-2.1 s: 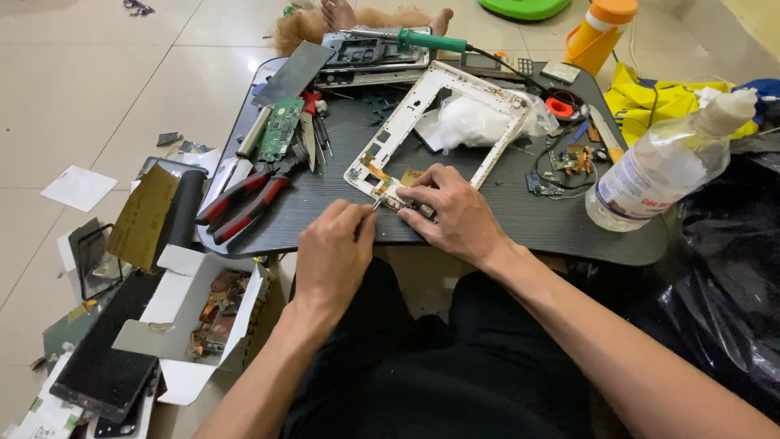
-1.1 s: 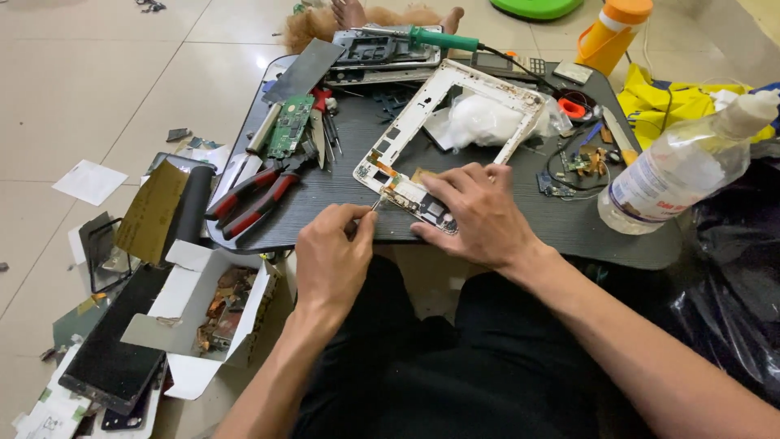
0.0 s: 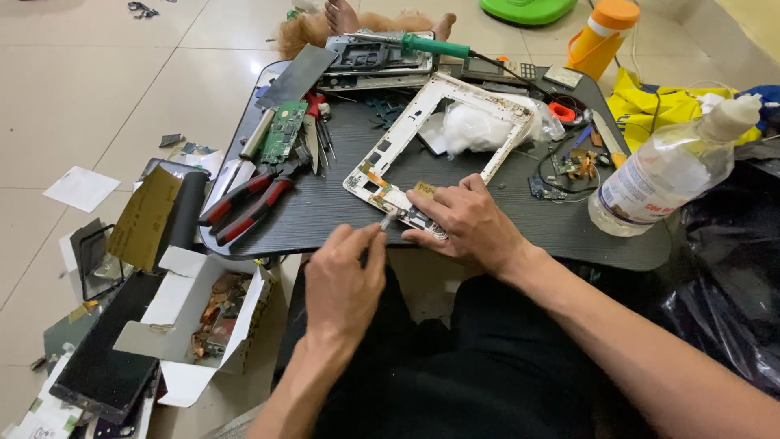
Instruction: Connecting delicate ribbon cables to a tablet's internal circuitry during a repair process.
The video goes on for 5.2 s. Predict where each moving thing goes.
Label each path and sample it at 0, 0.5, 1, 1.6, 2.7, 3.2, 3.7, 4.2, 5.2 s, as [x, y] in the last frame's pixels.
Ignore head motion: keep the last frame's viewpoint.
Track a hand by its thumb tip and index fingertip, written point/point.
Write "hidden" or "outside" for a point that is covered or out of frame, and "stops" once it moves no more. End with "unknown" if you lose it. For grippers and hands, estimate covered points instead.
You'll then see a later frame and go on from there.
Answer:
metal tweezers: [379, 229] [379, 225] [380, 224] [389, 226] [388, 222] [376, 219] [380, 222] [375, 215] [377, 211]

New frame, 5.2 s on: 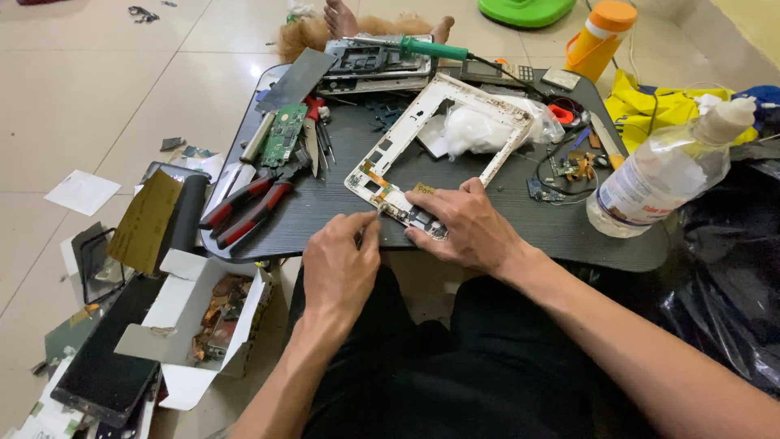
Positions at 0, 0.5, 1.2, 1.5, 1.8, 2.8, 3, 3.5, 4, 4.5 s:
metal tweezers: [375, 215] [373, 217] [400, 224] [405, 229] [406, 227] [378, 206] [376, 203] [376, 203] [370, 215] [371, 209]
left hand: [371, 225]/[374, 220] [369, 223]/[374, 223] [397, 230]/[403, 225] [405, 236]/[406, 230] [402, 237]/[404, 230] [378, 217]/[380, 218] [373, 216]/[374, 216] [367, 212]/[370, 214] [370, 222]/[373, 218] [369, 220]/[369, 216]
right hand: [409, 230]/[406, 195] [408, 230]/[404, 195] [413, 221]/[425, 213] [412, 227]/[429, 220] [407, 233]/[428, 219] [409, 221]/[414, 195] stops

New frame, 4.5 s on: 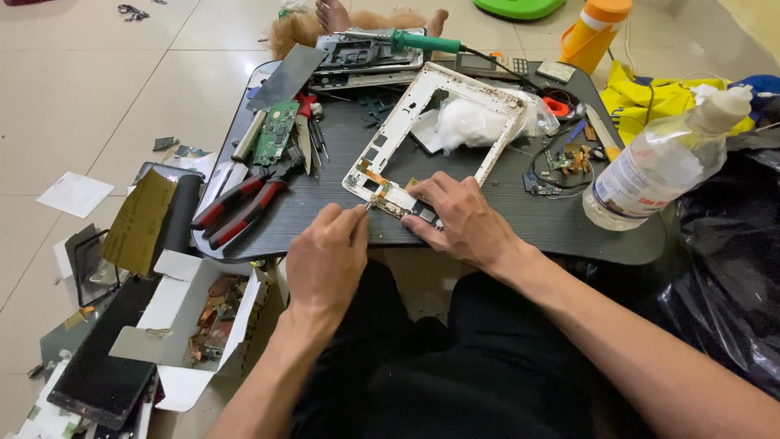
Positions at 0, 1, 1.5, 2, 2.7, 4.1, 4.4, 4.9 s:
white tablet frame: [434, 146] [433, 149] [432, 149] [433, 147] [447, 125] stops
metal tweezers: [366, 207] [368, 212] [368, 211] [373, 219] [364, 182] [387, 187] [394, 172] [397, 188]
green soldering iron: [406, 40] [406, 40] [406, 40] [406, 40] [407, 43] [469, 146] [465, 146] [452, 144]
left hand: [364, 218]/[364, 214] [370, 222]/[372, 216] [367, 220]/[369, 212] [376, 227]/[378, 220] [368, 186]/[373, 180] [384, 191]/[384, 188] [394, 177]/[394, 173] [399, 195]/[401, 188]
right hand: [404, 217]/[411, 191] [403, 218]/[410, 192] [404, 219]/[413, 195] [406, 220]/[412, 193] [449, 59]/[468, 27] [533, 157]/[526, 153] [523, 173]/[522, 161] [472, 147]/[482, 141]

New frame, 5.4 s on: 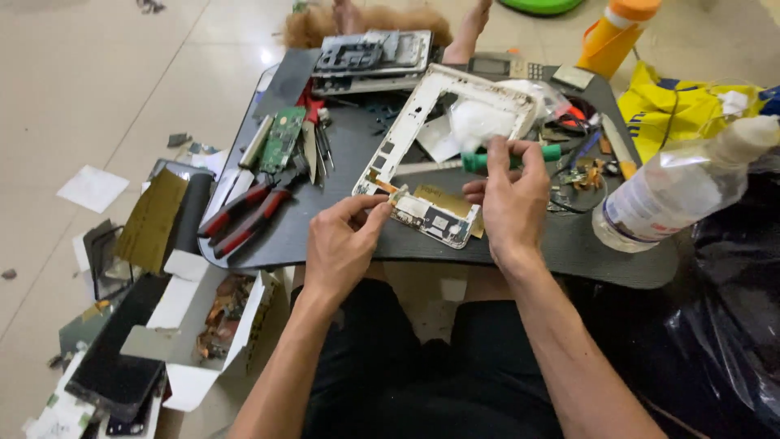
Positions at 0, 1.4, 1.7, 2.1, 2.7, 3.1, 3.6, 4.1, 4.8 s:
white tablet frame: [446, 152] [446, 152] [446, 152] [446, 152] [446, 152] [446, 152] [446, 152] [453, 178] [456, 176]
metal tweezers: [386, 204] [367, 217] [374, 222] [344, 204] [348, 203] [352, 198] [355, 204] [360, 218] [348, 214]
green soldering iron: [479, 160] [487, 176] [491, 176] [493, 173] [524, 169] [538, 177] [489, 169] [475, 177] [477, 176]
left hand: [386, 210]/[387, 204] [367, 223]/[366, 216] [374, 231]/[373, 226] [349, 207]/[346, 203] [355, 211]/[347, 198] [364, 213]/[353, 197] [355, 218]/[353, 201] [366, 225]/[371, 211] [338, 226]/[346, 213]
right hand: [499, 139]/[496, 145] [499, 158]/[506, 155] [507, 157]/[505, 157] [508, 157]/[506, 154] [541, 152]/[533, 152] [553, 166]/[541, 163] [494, 156]/[488, 151] [483, 162]/[478, 162] [480, 163]/[488, 160]

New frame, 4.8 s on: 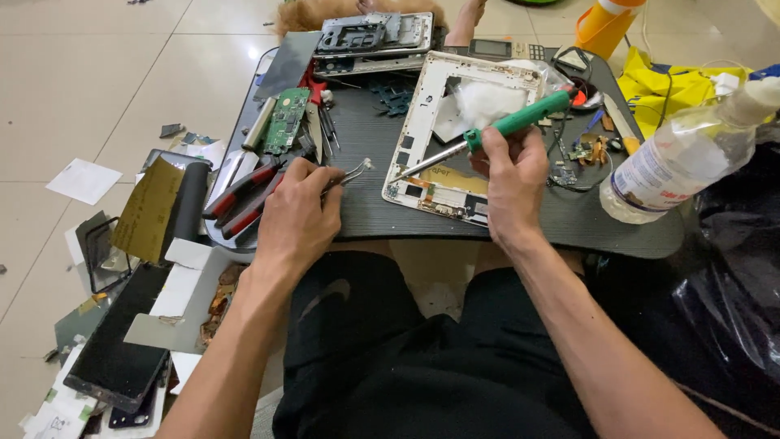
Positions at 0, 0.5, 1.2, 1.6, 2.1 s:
metal tweezers: [346, 178] [355, 196] stops
left hand: [335, 190]/[343, 177] [346, 202]/[352, 194] [346, 204]/[353, 198] stops

